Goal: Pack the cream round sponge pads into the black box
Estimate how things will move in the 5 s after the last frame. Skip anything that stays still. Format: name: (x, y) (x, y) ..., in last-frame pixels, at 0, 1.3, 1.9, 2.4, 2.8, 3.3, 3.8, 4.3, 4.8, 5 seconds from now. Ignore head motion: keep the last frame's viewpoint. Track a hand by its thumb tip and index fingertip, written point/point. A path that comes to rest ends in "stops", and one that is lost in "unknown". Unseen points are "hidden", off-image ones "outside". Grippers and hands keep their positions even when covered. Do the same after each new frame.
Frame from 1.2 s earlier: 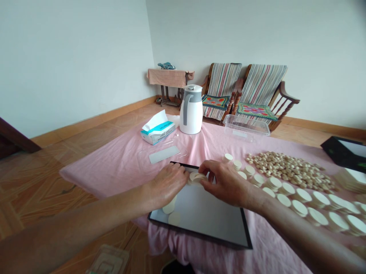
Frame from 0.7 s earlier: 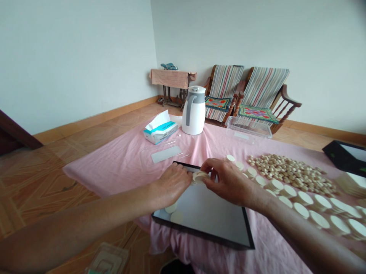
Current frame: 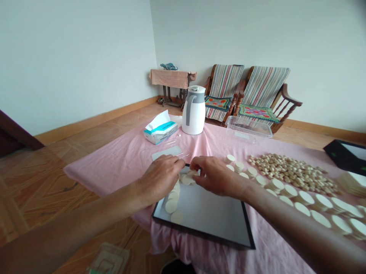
cream round sponge pad: (193, 174) (190, 172) (200, 179) (200, 179) (200, 179) (200, 179) (200, 179) hidden hidden hidden
cream round sponge pad: hidden hidden (210, 192) (212, 187) (213, 184) (211, 178) (213, 179) (204, 179) stops
left hand: (176, 172)/(182, 174) (189, 177)/(189, 163) (180, 170)/(186, 167) (187, 201)/(185, 192) (185, 180)/(186, 181) (189, 182)/(187, 187) (187, 172)/(187, 177) (188, 173)/(188, 176) (186, 167)/(191, 168) (170, 162)/(174, 160)
right hand: (197, 177)/(194, 174) (199, 174)/(191, 167) (218, 172)/(213, 174) (216, 194)/(211, 193) (218, 191)/(214, 185) (216, 184)/(214, 179) (219, 185)/(216, 180) (211, 187)/(206, 180) (212, 198)/(206, 192) (197, 198)/(192, 195)

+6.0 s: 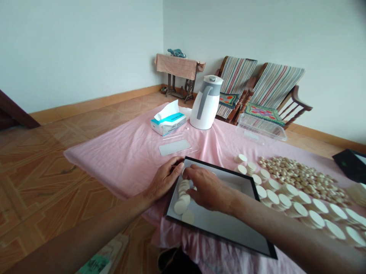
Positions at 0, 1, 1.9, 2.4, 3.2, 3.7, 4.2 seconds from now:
black box with white interior: (218, 208) (216, 205) (229, 200) (228, 208) stops
small bunch of cream round sponge pads: (185, 187) (242, 165) (315, 199) (208, 181) (202, 178) (199, 176) hidden
left hand: (183, 164)/(187, 159) (183, 178)/(193, 165) (200, 176)/(209, 164) (194, 181)/(204, 168) (189, 182)/(199, 172) stops
right hand: (191, 191)/(186, 181) (241, 170)/(237, 166) (296, 197)/(284, 186) (210, 182)/(205, 174) (201, 183)/(195, 174) (208, 178)/(202, 175) (205, 182)/(197, 177)

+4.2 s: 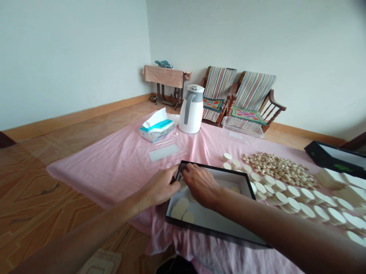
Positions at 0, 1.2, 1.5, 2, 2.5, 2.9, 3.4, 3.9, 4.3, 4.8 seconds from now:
left hand: (179, 183)/(186, 176) (177, 184)/(187, 170) (177, 183)/(186, 173) (178, 183)/(186, 175) (183, 177)/(188, 174) (181, 171)/(183, 181) stops
right hand: (193, 182)/(186, 178) (191, 178)/(186, 175) (192, 175)/(185, 174) (188, 189)/(186, 183) (191, 188)/(188, 182) (192, 177)/(186, 176) (190, 184)/(185, 182) (191, 185)/(181, 182) (192, 177)/(184, 176) (201, 192)/(199, 187)

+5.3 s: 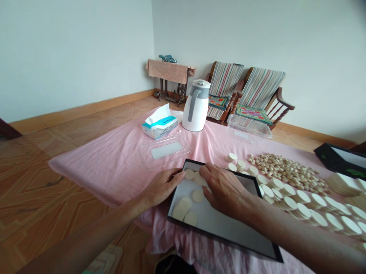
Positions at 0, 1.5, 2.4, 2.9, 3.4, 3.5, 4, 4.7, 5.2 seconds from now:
cream round sponge pad: (198, 196) (198, 196) (194, 174) (196, 175) (198, 176) (198, 176) hidden hidden hidden
cream round sponge pad: (181, 210) (181, 210) (181, 210) (181, 210) (180, 209) (180, 209) (199, 176) stops
right hand: (208, 188)/(204, 183) (214, 187)/(210, 188) (197, 174)/(192, 177) (199, 187)/(192, 188) unknown

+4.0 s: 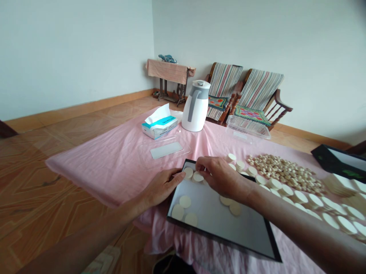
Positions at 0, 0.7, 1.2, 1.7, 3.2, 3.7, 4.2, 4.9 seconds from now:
black box with white interior: (219, 209) (220, 208) (220, 208) (219, 208) (207, 159) hidden hidden (190, 169)
cream round sponge pad: (185, 202) (185, 202) (186, 202) (193, 176) (206, 154) stops
left hand: (186, 173)/(190, 174) (186, 173)/(188, 179) (186, 173)/(191, 173) (186, 173)/(189, 177) (185, 148)/(185, 148) unknown
right hand: (204, 173)/(200, 175) (204, 172)/(200, 175) (197, 206)/(187, 205) (203, 183)/(193, 180) (306, 209)/(293, 202) (296, 218)/(281, 211) (243, 165)/(235, 160) (254, 172)/(245, 170)

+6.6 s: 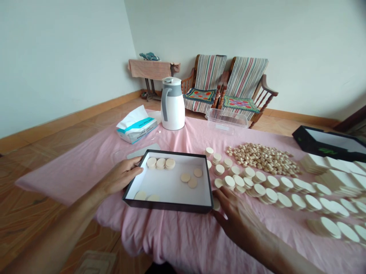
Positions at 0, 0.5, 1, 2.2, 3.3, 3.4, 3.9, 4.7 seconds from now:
black box with white interior: (170, 181) (177, 189) (183, 196) stops
stack of cream round sponge pads: (216, 204) (198, 174) (154, 168) (157, 171) stops
cream round sponge pad: (141, 196) (141, 196) (141, 196) (148, 206) (163, 172) stops
left hand: (146, 169)/(152, 162) (146, 175)/(157, 162) (148, 181)/(159, 168) (148, 181)/(161, 167) (148, 181)/(161, 170) stops
right hand: (218, 209)/(212, 204) (200, 182)/(195, 171) (157, 174)/(152, 167) (154, 214)/(151, 198) (173, 176)/(172, 182) (173, 179)/(172, 184) (167, 178)/(162, 181) (168, 216)/(160, 208)

